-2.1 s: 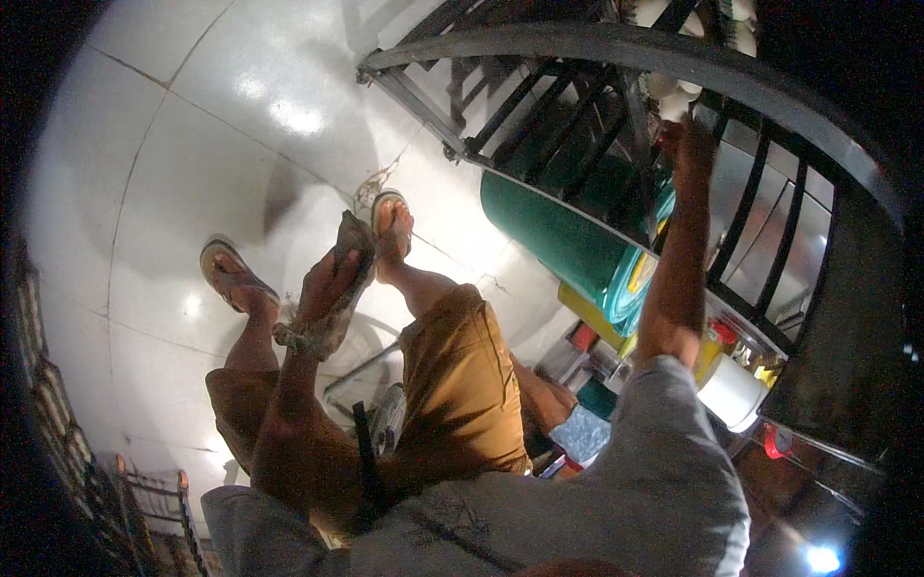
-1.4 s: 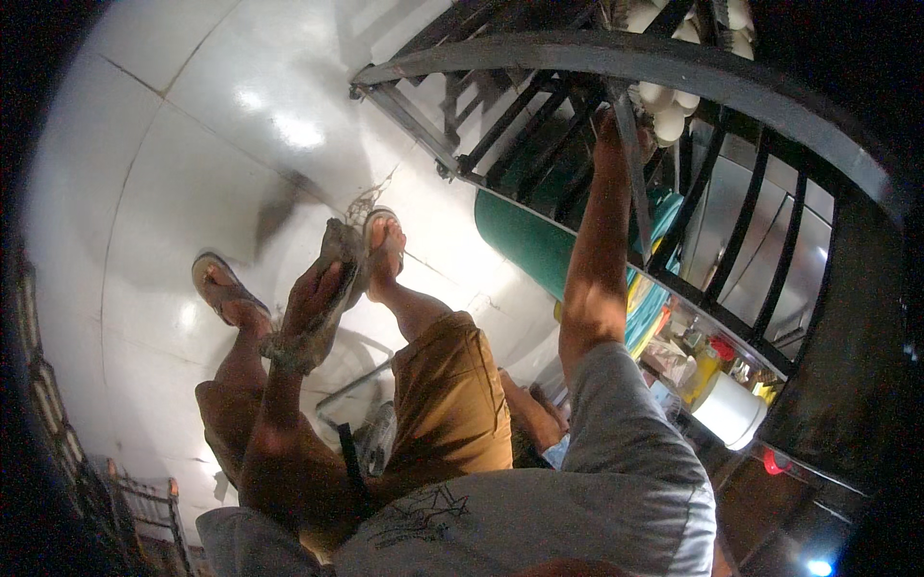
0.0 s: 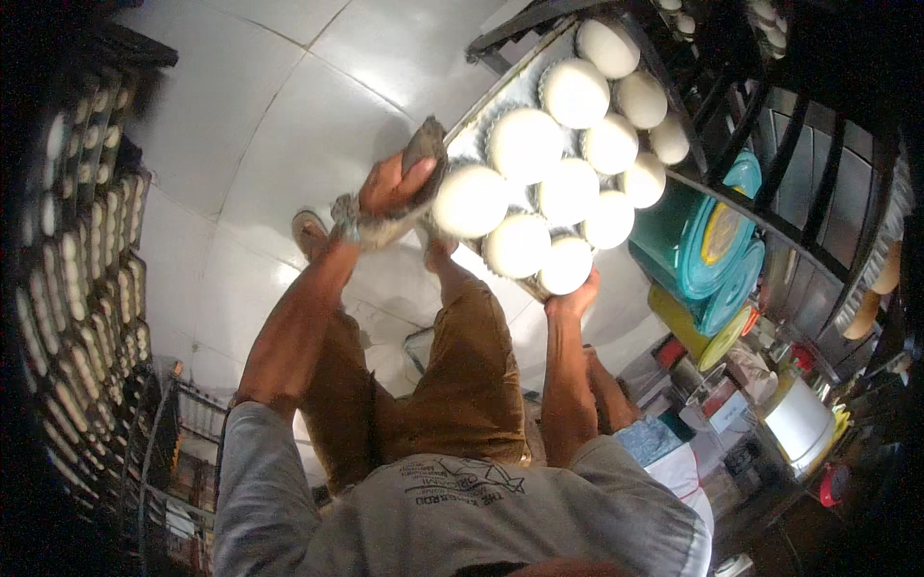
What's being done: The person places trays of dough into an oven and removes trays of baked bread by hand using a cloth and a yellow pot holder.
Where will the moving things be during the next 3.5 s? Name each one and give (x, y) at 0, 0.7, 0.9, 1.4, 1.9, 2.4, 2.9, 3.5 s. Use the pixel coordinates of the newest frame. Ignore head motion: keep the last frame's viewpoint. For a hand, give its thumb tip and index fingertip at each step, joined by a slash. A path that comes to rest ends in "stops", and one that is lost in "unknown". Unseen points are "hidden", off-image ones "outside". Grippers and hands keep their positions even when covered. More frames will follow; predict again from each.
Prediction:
grey-brown cloth pad: (404, 188) (218, 461) (181, 537) hidden hidden hidden hidden hidden
metal tray of dough buns: (563, 162) (410, 269) hidden hidden hidden hidden hidden hidden
left hand: (433, 164)/(433, 169) (208, 448)/(222, 427) (142, 520)/(152, 490) unknown
right hand: (590, 263)/(574, 246) (571, 403)/(546, 401) (686, 490)/(647, 501) unknown

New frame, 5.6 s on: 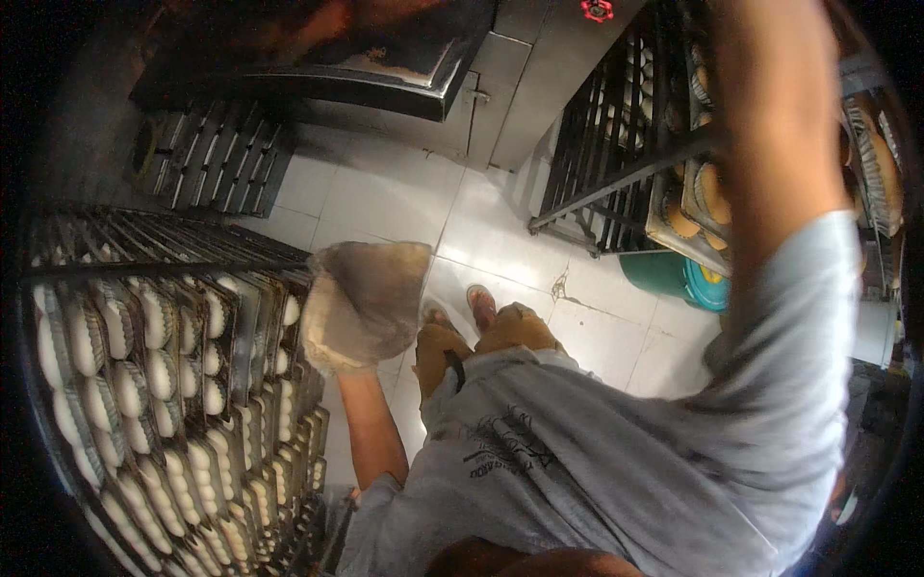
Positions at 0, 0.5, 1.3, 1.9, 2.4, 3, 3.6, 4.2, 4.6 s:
grey-brown cloth pad: (367, 300) (453, 341) (537, 343) (532, 347) (526, 351) (518, 307) (419, 345) (439, 320) (461, 292)
metal tray of dough buns: (635, 108) (635, 108) (635, 108) (635, 108) (635, 108) (635, 108) (605, 113) (625, 104) (628, 150)
metal tray of dough buns: hidden hidden (659, 100) (659, 104) (665, 169) (646, 205) (658, 204) stops
left hand: (359, 286)/(344, 276) (448, 319)/(448, 314) (534, 336)/(535, 336) (523, 338)/(526, 337) (521, 344)/(522, 344) (516, 303)/(514, 296) (416, 337)/(409, 334) (444, 309)/(438, 317) (463, 282)/(462, 284)
right hand: outside (561, 279)/(562, 280) (641, 127)/(639, 128) (637, 125)/(637, 124) (656, 191)/(644, 187) (641, 240)/(635, 233) (589, 152)/(591, 145) (606, 141)/(610, 133) (600, 171)/(602, 163)

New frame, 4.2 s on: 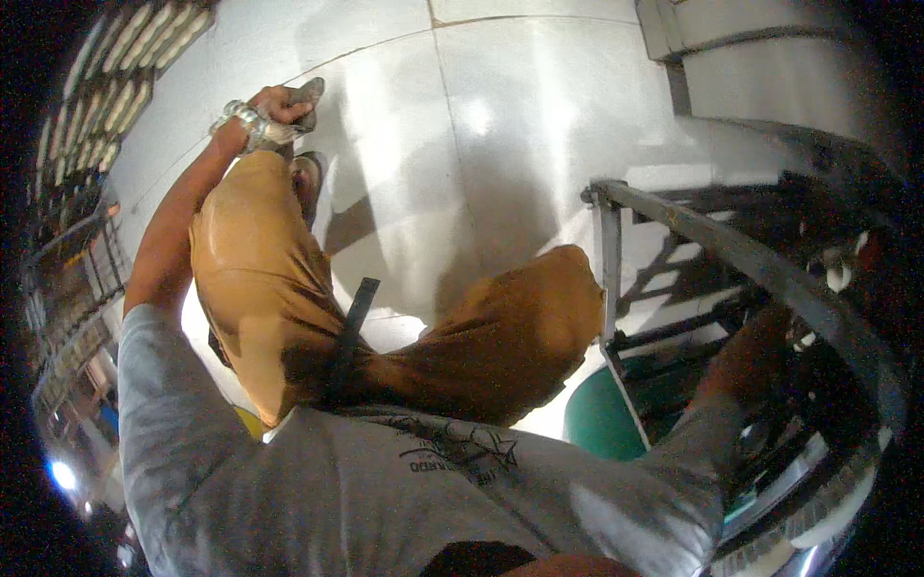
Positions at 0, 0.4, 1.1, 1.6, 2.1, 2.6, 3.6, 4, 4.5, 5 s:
grey-brown cloth pad: (289, 115) (347, 102) (572, 264) (458, 287) (310, 333) (161, 419) hidden hidden hidden hidden
metal tray of dough buns: (834, 274) (796, 309) (709, 358) (613, 372) (497, 429) outside hidden hidden hidden hidden
left hand: (314, 109)/(298, 112) (371, 85)/(376, 93) (621, 262)/(614, 263) (499, 284)/(494, 257) (339, 335)/(348, 301) (189, 423)/(181, 366) unknown
right hand: (793, 266)/(802, 266) (762, 279)/(772, 276) (583, 407)/(573, 398) (581, 456)/(570, 423) (479, 483)/(471, 462) (424, 550)/(417, 523) unknown

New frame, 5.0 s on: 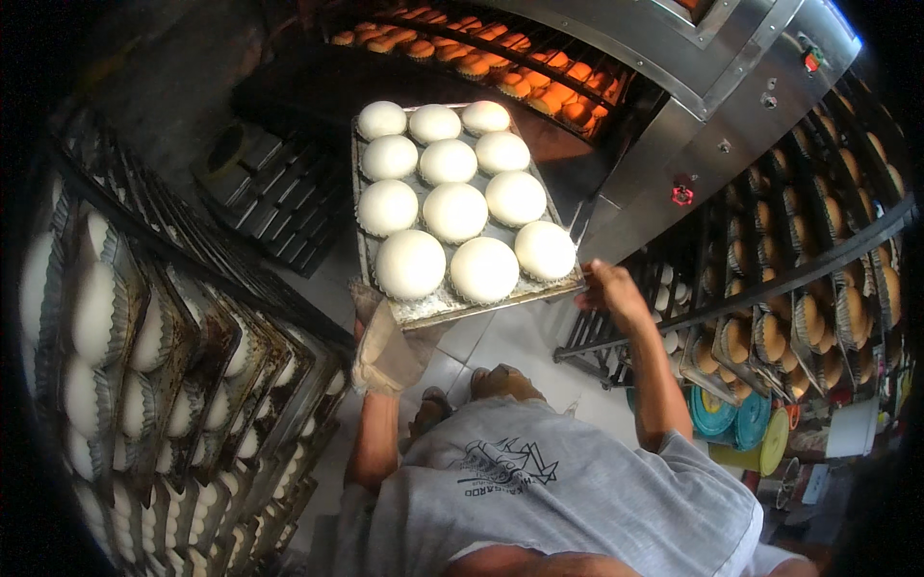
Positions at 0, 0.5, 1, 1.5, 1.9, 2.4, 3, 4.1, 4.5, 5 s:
grey-brown cloth pad: (390, 346) (386, 291) (420, 141) (491, 100) (513, 79) (502, 84) (541, 389) (598, 381) (585, 423) (537, 516)
metal tray of dough buns: (455, 205) (488, 156) (532, 92) (549, 67) (565, 81) hidden hidden hidden hidden hidden
metal tray of dough buns: (667, 306) (667, 306) (667, 306) (667, 306) (667, 306) (667, 306) (667, 306) (650, 350) (646, 382) (625, 454)
left hand: (376, 306)/(391, 283) (415, 278)/(394, 246) (449, 134)/(433, 101) (520, 92)/(504, 85) (530, 56)/(539, 72) (529, 47)/(532, 59) (545, 365)/(545, 366) (603, 363)/(610, 366) (603, 408)/(603, 400) (558, 501)/(560, 486)
right hand: (600, 255)/(586, 267) (605, 240)/(584, 246) (612, 180)/(592, 178) (613, 135)/(596, 135) (619, 249)/(609, 248) (659, 358)/(649, 355) (648, 436)/(643, 432) (676, 403)/(675, 396) (681, 422)/(672, 418) (646, 502)/(637, 502)

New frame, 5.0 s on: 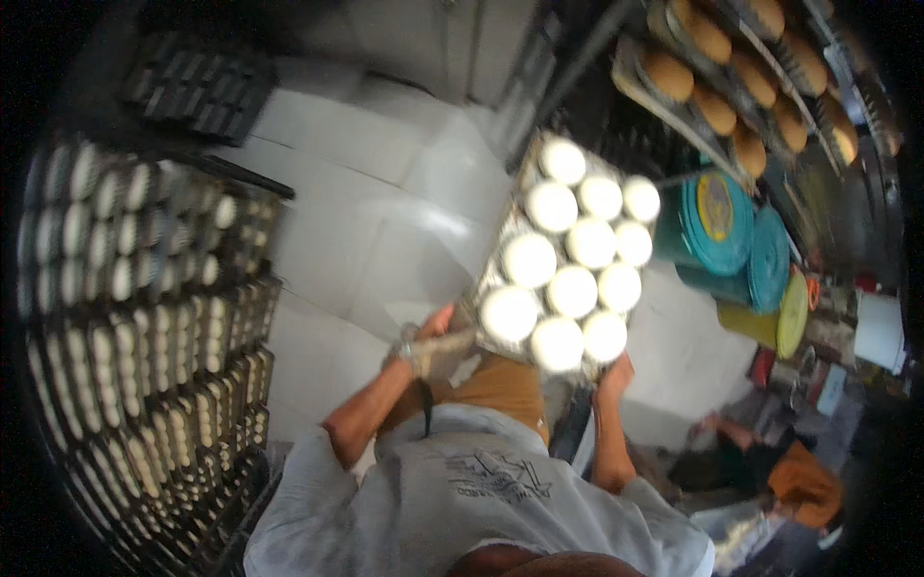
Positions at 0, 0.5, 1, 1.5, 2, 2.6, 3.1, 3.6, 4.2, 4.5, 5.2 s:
grey-brown cloth pad: (440, 351) (295, 421) (184, 169) (182, 12) outside outside (150, 12) outside (139, 19) hidden hidden
metal tray of dough buns: (570, 260) (399, 191) outside outside outside outside outside hidden hidden hidden hidden
left hand: (469, 328)/(476, 306) (293, 389)/(285, 342) (173, 141)/(165, 125) outside unknown
right hand: (620, 351)/(608, 350) (599, 314)/(577, 323) outside outside outside outside outside outside unknown

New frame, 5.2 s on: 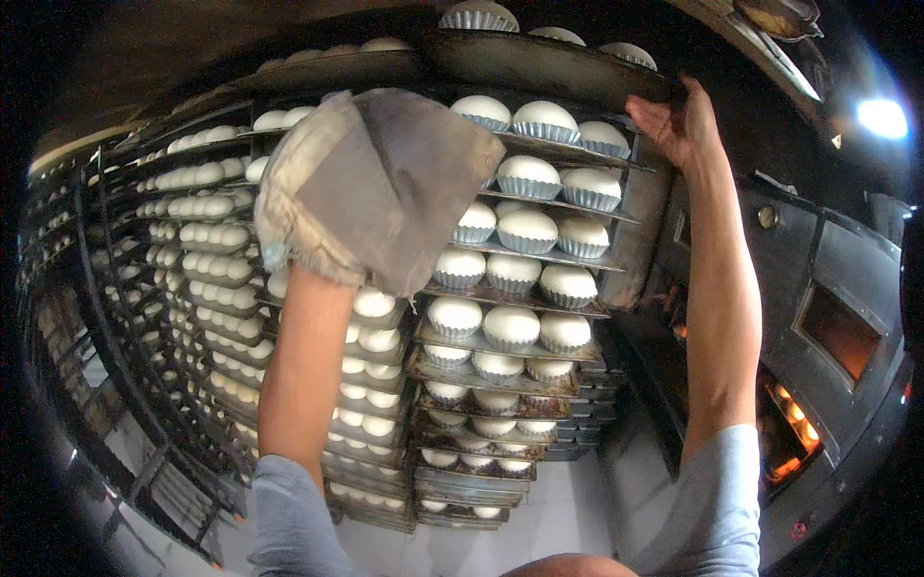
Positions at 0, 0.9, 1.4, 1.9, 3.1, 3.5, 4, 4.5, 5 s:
grey-brown cloth pad: (375, 188) (423, 93) (421, 96) (416, 98) (389, 139) (363, 140) (337, 175) (321, 219) (534, 524)
metal tray of dough buns: (549, 61) (542, 64) (540, 71) (558, 68) (611, 94) hidden hidden hidden hidden
left hand: (399, 127)/(396, 100) (423, 43)/(419, 50) (421, 42)/(419, 49) (410, 45)/(409, 50) (381, 49)/(385, 51) (362, 42)/(368, 43) (325, 42)/(338, 40) (291, 54)/(308, 48) (446, 436)/(472, 378)
right hand: (677, 76)/(648, 93) (662, 85)/(643, 88) (664, 89)/(646, 88) (677, 78)/(658, 82) (740, 70)/(719, 47) (775, 55)/(757, 30) (832, 51)/(804, 19) unknown

